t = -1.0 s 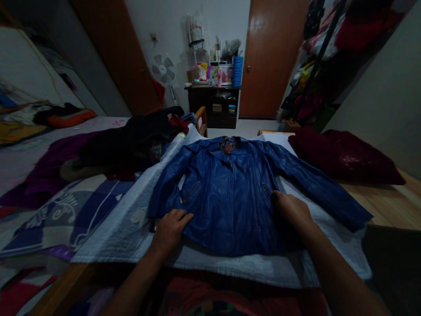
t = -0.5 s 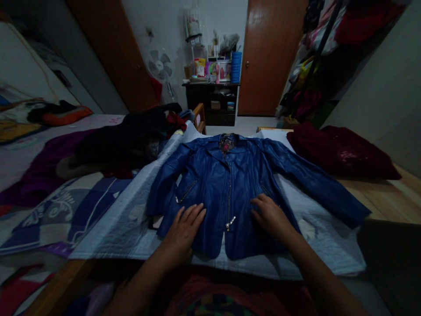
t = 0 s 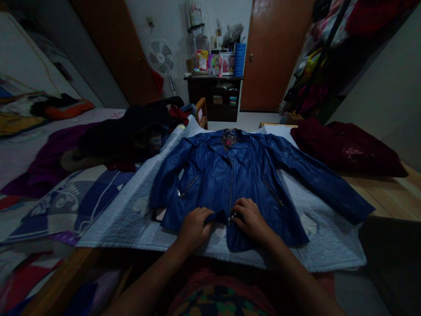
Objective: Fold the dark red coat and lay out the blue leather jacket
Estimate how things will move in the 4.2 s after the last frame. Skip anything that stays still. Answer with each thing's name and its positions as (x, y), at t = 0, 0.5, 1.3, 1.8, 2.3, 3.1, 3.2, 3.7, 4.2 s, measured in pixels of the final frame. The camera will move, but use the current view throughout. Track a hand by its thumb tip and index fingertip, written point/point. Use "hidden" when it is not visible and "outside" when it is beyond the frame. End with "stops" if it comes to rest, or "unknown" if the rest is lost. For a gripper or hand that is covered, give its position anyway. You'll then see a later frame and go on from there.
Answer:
left hand: (211, 220)/(216, 219) (203, 219)/(218, 206) (207, 215)/(217, 205) (213, 217)/(219, 206) (213, 221)/(224, 210) (217, 218)/(220, 211) (217, 218)/(218, 211) (218, 220)/(216, 214) (220, 220)/(223, 219)
right hand: (236, 218)/(232, 214) (237, 216)/(233, 216) (239, 214)/(230, 216) (233, 216)/(234, 218) (232, 201)/(226, 198) (232, 204)/(229, 198) (232, 210)/(231, 204) (230, 220)/(231, 216) (233, 219)/(232, 219)

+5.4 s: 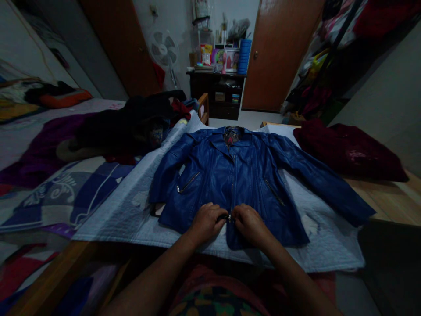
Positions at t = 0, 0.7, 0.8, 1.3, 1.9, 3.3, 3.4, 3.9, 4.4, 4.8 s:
right hand: (238, 218)/(232, 220) (237, 215)/(234, 218) (237, 215)/(234, 218) (240, 216)/(235, 217) (234, 215)/(232, 217) (238, 218)/(232, 219) (239, 217)/(233, 220) (234, 233)/(233, 217) (241, 221)/(233, 216) (240, 221)/(232, 216)

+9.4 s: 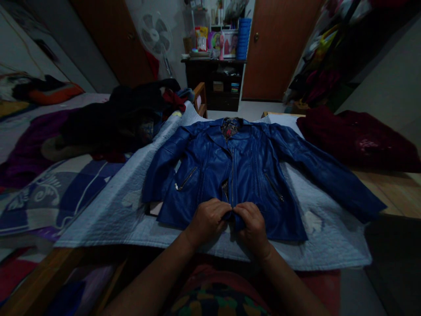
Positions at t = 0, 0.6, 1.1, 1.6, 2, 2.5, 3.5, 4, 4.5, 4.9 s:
right hand: (239, 217)/(232, 211) (240, 217)/(236, 213) (239, 216)/(234, 213) (240, 216)/(234, 216) (239, 217)/(234, 216) (238, 216)/(232, 208) (246, 218)/(236, 205) (235, 206)/(235, 207) stops

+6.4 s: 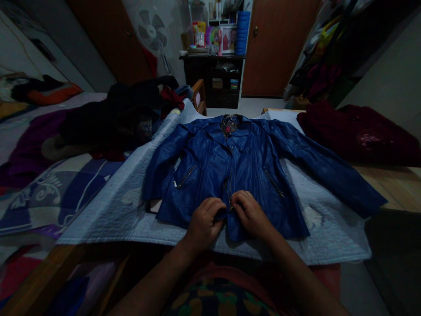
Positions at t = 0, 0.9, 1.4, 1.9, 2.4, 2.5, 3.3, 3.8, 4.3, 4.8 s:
left hand: (222, 215)/(228, 209) (223, 212)/(227, 211) (223, 222)/(231, 214) (226, 213)/(230, 213) (224, 213)/(229, 212) (223, 213)/(227, 207) (226, 209)/(226, 212) (224, 212)/(225, 210) (228, 211)/(222, 215) (229, 220)/(223, 225)

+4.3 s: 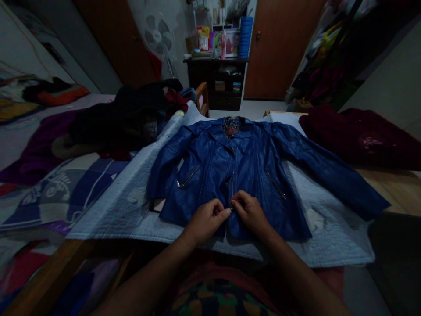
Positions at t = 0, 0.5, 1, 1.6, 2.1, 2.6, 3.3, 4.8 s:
left hand: (230, 211)/(224, 215) (231, 220)/(225, 225) (232, 221)/(224, 223) (230, 218)/(225, 216) (233, 212)/(224, 211) (235, 213)/(228, 211) (236, 213)/(225, 211) (228, 213)/(223, 215)

